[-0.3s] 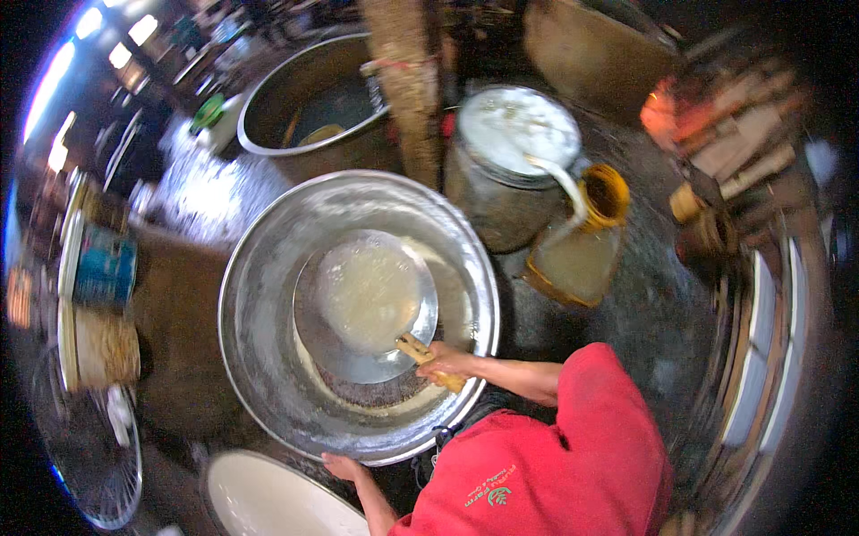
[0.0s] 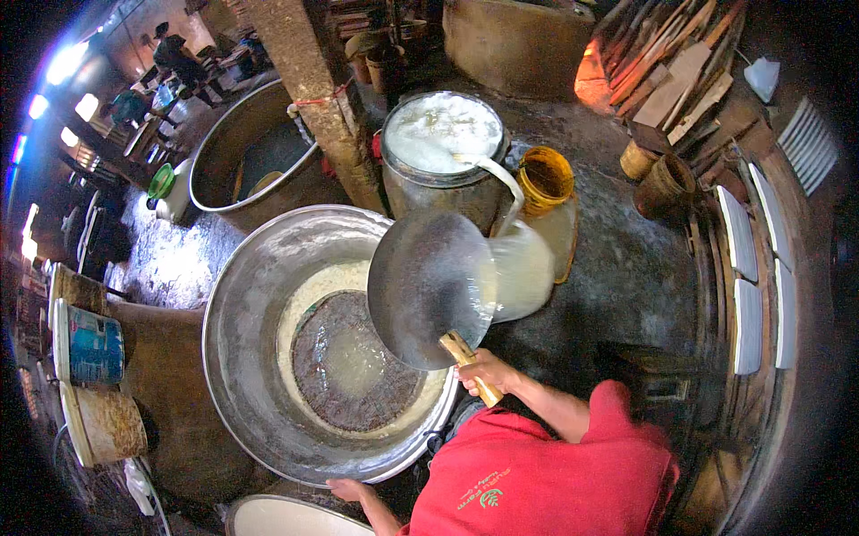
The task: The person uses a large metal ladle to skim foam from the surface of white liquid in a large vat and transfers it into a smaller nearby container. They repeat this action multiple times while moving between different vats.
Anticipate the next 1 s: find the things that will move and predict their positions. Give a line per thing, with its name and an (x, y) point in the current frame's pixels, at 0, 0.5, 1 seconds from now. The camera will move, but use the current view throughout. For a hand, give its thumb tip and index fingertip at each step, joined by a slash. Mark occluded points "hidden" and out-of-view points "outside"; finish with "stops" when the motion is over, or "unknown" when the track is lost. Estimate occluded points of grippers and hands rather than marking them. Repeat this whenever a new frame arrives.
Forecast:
large metal ladle with wooden handle: (431, 291) (338, 309) (390, 356)
left hand: (324, 479)/(336, 483) (342, 489)/(353, 493) (350, 490)/(363, 495)
right hand: (454, 374)/(457, 372) (384, 314)/(384, 303) (428, 356)/(428, 355)

